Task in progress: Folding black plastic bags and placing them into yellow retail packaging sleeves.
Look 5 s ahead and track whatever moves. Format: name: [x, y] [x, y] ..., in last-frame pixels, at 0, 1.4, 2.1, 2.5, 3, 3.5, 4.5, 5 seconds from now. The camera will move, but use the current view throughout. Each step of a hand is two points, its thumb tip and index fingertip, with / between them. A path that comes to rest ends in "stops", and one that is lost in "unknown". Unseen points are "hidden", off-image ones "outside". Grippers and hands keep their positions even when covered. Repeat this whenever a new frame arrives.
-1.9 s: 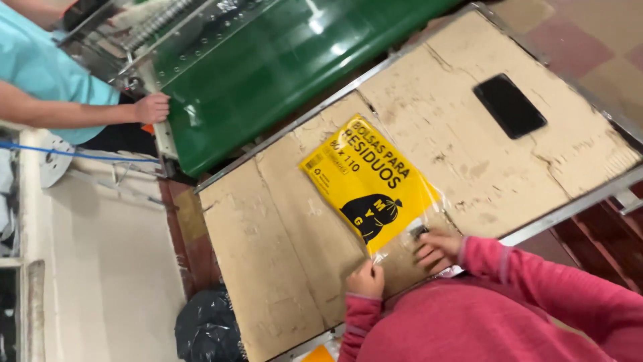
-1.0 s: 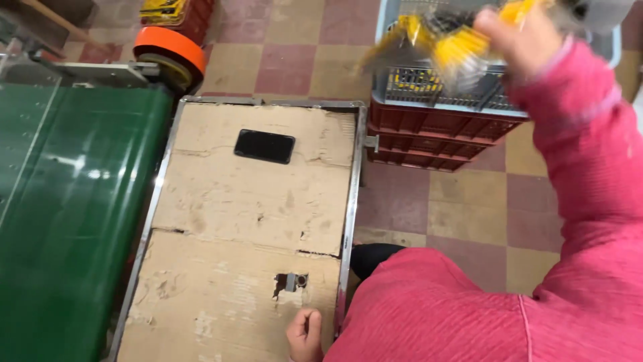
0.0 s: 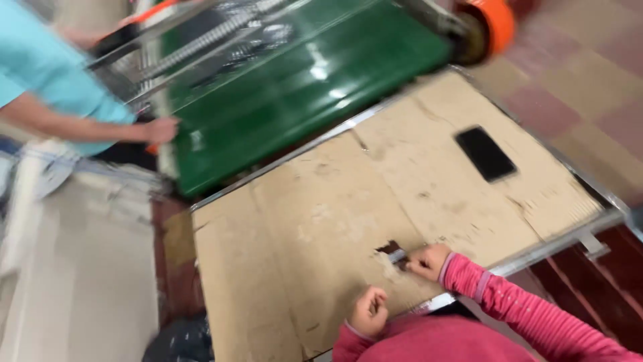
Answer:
black plastic bag: hidden [236, 53] [273, 128] [284, 221] [337, 214] [332, 209] [349, 221] [353, 229]
left hand: [380, 305]/[386, 301] [279, 158]/[286, 160] [265, 199]/[276, 195] [243, 310]/[252, 297] [225, 182]/[222, 179] [273, 318]/[267, 322] [337, 206]/[321, 191] [241, 214]/[256, 215]
right hand: [408, 265]/[421, 268] [387, 222]/[393, 198] [392, 213]/[396, 196] [411, 216]/[411, 214] [417, 157]/[419, 162] [442, 228]/[447, 231] [362, 141]/[380, 129] [398, 149]/[388, 146]

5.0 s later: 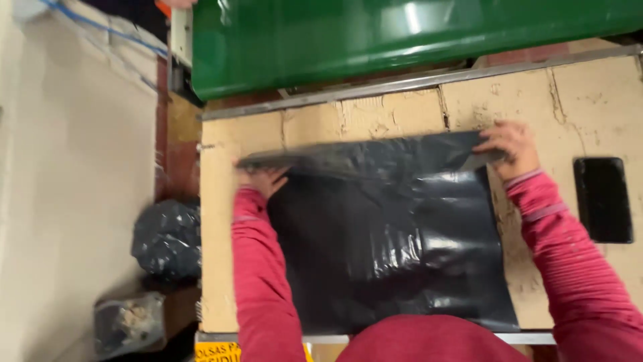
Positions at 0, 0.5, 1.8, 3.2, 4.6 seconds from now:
black plastic bag: [387, 231] [376, 238] [373, 226] [374, 233] [431, 244]
left hand: [260, 157]/[277, 159] [317, 169]/[297, 145] [296, 256]/[294, 265] [326, 267]/[314, 233] [409, 223]/[402, 209]
right hand: [485, 150]/[476, 145] [427, 167]/[417, 152] [489, 251]/[478, 237] [431, 219]/[457, 186] [482, 256]/[503, 231]

